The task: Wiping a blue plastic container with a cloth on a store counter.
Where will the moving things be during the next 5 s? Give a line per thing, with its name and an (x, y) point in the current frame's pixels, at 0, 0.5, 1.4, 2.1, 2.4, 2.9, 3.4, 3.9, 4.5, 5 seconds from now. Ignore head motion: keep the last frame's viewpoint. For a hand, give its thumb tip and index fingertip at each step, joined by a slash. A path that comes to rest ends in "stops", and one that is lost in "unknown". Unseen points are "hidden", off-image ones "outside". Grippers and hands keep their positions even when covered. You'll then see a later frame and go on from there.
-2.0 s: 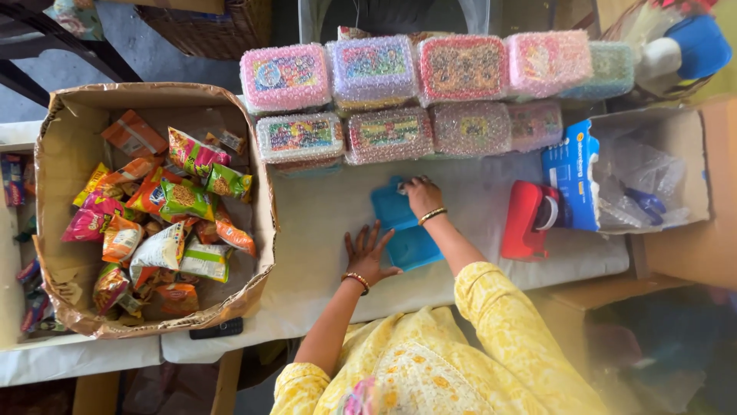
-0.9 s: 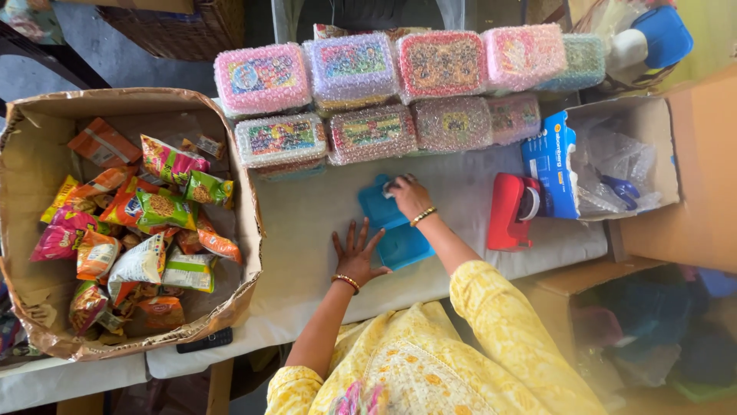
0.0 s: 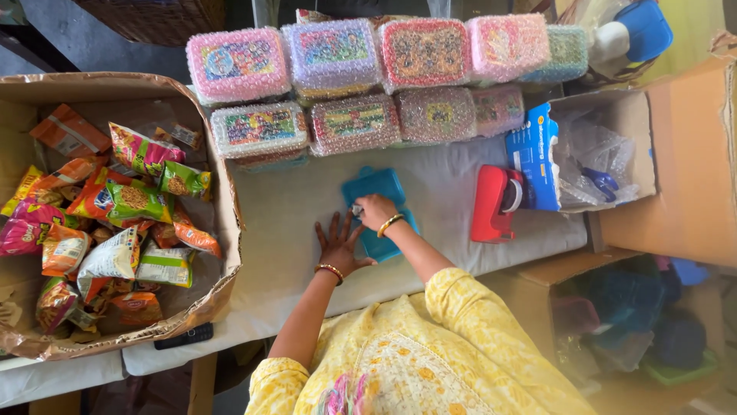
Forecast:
small white cloth: (358, 210) (411, 215) (396, 199) (392, 213) (367, 225) (395, 211) (395, 234) (390, 221) (386, 243) (408, 205)
left hand: (374, 267)/(363, 224) (375, 256)/(365, 209) (378, 259)/(360, 214) (379, 260)/(360, 215) (381, 259)/(359, 216) (379, 262)/(360, 218) (381, 261)/(363, 218) (381, 262)/(362, 218) (381, 263)/(364, 218) (381, 261)/(370, 217)
right hand: (362, 211)/(359, 207) (412, 217)/(415, 211) (401, 201)/(392, 196) (396, 221)/(393, 212) (373, 229)/(367, 225) (394, 218)/(394, 218) (404, 231)/(403, 230) (391, 223)/(393, 218) (393, 242)/(386, 242) (402, 218)/(404, 214)

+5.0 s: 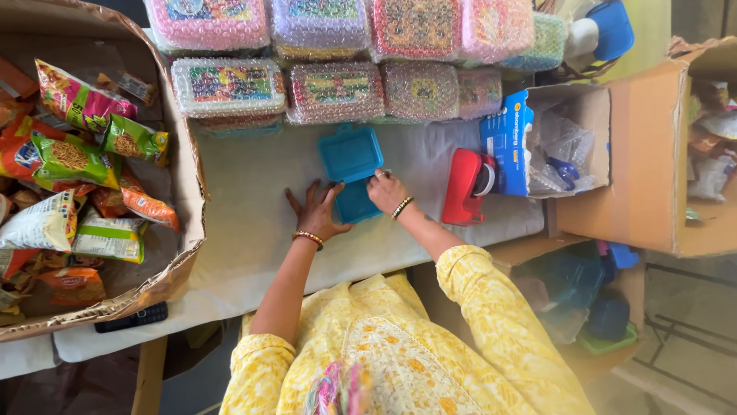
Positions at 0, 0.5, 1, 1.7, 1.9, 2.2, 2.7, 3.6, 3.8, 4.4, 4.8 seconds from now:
small white cloth: (379, 176) (384, 190) (343, 209) (342, 198) (342, 202) (362, 193) (380, 184) (362, 213) (378, 186) (347, 215) (371, 210)
right hand: (372, 189)/(374, 185) (379, 202)/(379, 203) (343, 210)/(341, 203) (343, 198)/(342, 190) (343, 206)/(339, 197) (364, 199)/(358, 196) (366, 195)/(367, 192) (363, 210)/(361, 211) (369, 198)/(368, 195) (353, 217)/(345, 209) (376, 210)/(372, 211)

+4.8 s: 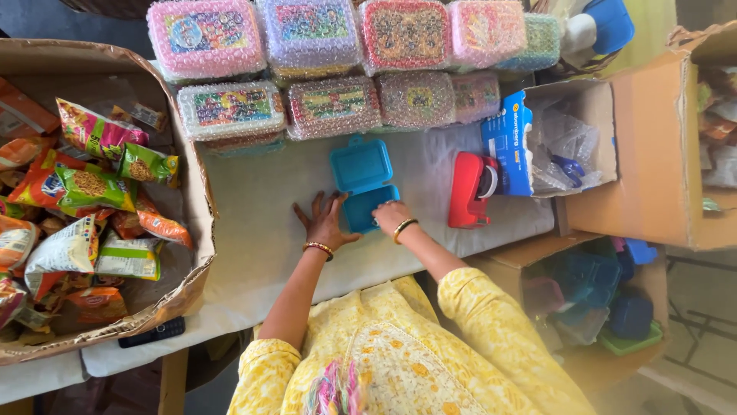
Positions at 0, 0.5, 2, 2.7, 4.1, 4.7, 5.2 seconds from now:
small white cloth: (378, 216) (380, 217) (365, 215) (423, 176) stops
small green snack packet: (149, 166) (149, 166) (149, 166) (158, 155) (377, 200) (375, 205) (372, 209)
left hand: (360, 243)/(346, 195) (362, 243)/(346, 194) (364, 240)/(350, 192) (124, 151)/(131, 131) (377, 212)/(357, 197) (366, 221)/(364, 192) (368, 219)/(360, 191)
right hand: (381, 216)/(378, 217) (384, 218)/(380, 215) (365, 217)/(361, 209) (431, 222)/(439, 197) (396, 217)/(398, 196) (389, 219)/(385, 194) (386, 214)/(380, 200)

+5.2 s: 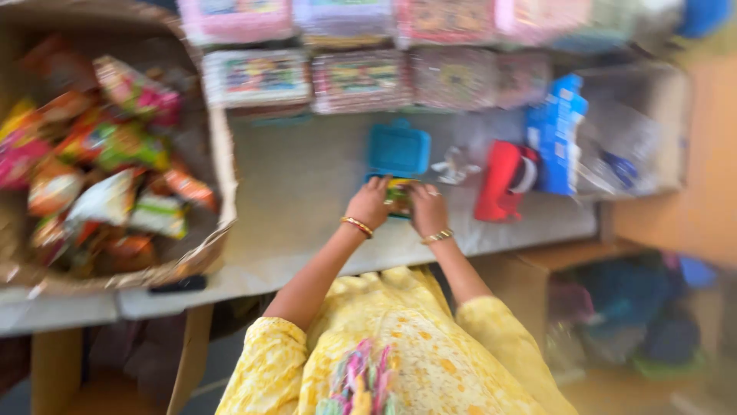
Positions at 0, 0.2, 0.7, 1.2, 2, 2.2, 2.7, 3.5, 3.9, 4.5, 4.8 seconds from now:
small orange snack packet: (190, 187) (190, 187) (195, 190) (386, 199) (384, 191) (387, 194) (390, 195) (380, 188) stops
small yellow biscuit packet: (173, 78) (173, 78) (173, 78) (173, 78) (173, 78) (173, 78) (173, 78) (173, 78) (173, 78) (193, 100) (201, 110)
left hand: (392, 206)/(388, 176) (302, 191)/(305, 174) (179, 190)/(178, 177) (382, 210)/(388, 195) (378, 199)/(383, 181) (371, 199)/(383, 179) (380, 197)/(385, 192) (255, 175)/(256, 165) (104, 216)/(90, 207) (195, 96)/(191, 77) (208, 123)/(184, 110)
right hand: (412, 203)/(407, 188) (392, 218)/(396, 187) (391, 214)/(402, 181) (390, 212)/(400, 184) (387, 203)/(387, 193) (401, 203)/(398, 188) (398, 207)/(394, 199) (408, 199)/(408, 185) (398, 198)/(399, 184) (421, 219)/(421, 204) (417, 215)/(415, 200)

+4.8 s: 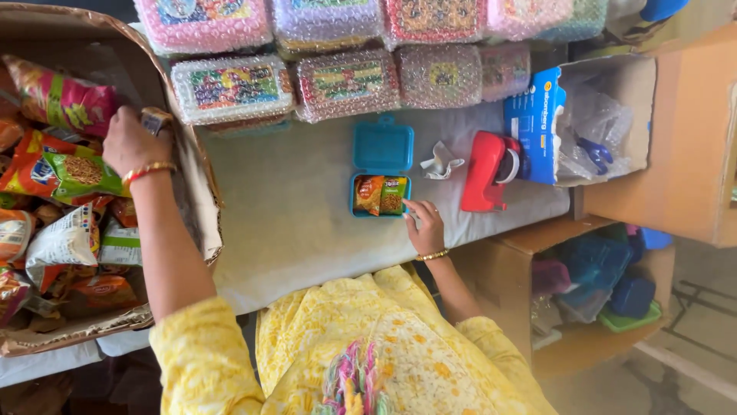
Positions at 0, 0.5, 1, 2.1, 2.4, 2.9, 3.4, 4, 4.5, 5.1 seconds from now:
blue plastic hinged container: (382, 171) (382, 171) (382, 171) (382, 171) (382, 171) (382, 171) (382, 171) (392, 189) (380, 180) (382, 177)
small yellow biscuit packet: (155, 120) (363, 220) (387, 183) (378, 181) (378, 182) (378, 184) (380, 180) hidden hidden hidden
left hand: (165, 133)/(133, 121) (364, 226)/(352, 209) (368, 205)/(364, 184) (373, 211)/(370, 188) (369, 214)/(367, 197) (363, 208)/(369, 195) (369, 207)/(374, 181) (369, 210)/(358, 189) (350, 194)/(338, 182) (366, 206)/(358, 161)
right hand: (406, 215)/(404, 200) (364, 234)/(363, 207) (393, 186)/(393, 170) (377, 183)/(375, 170) (377, 185)/(375, 174) (380, 182)/(377, 171) (392, 182)/(392, 167) (410, 197)/(409, 183) (397, 204)/(396, 182) (394, 203)/(376, 162)

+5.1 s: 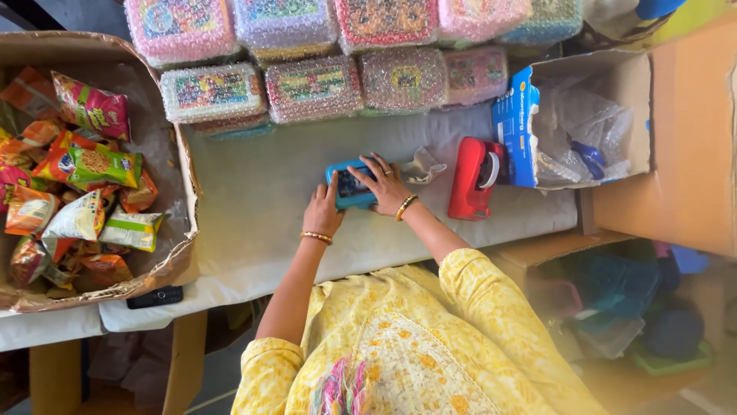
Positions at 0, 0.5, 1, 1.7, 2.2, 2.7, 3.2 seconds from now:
blue plastic hinged container: (355, 184) (351, 183) (349, 181) (348, 181) (334, 181) (335, 174) (335, 174)
left hand: (345, 213)/(332, 169) (336, 205)/(339, 186) (335, 205)/(338, 186) (330, 192)/(320, 178) (321, 206)/(306, 178) (335, 224)/(334, 187) (332, 225)/(335, 187)
right hand: (372, 211)/(348, 169) (363, 217)/(346, 172) (352, 206)/(345, 172) (365, 194)/(382, 168) (353, 189)/(357, 156) (349, 195)/(348, 158) (343, 191)/(344, 167)

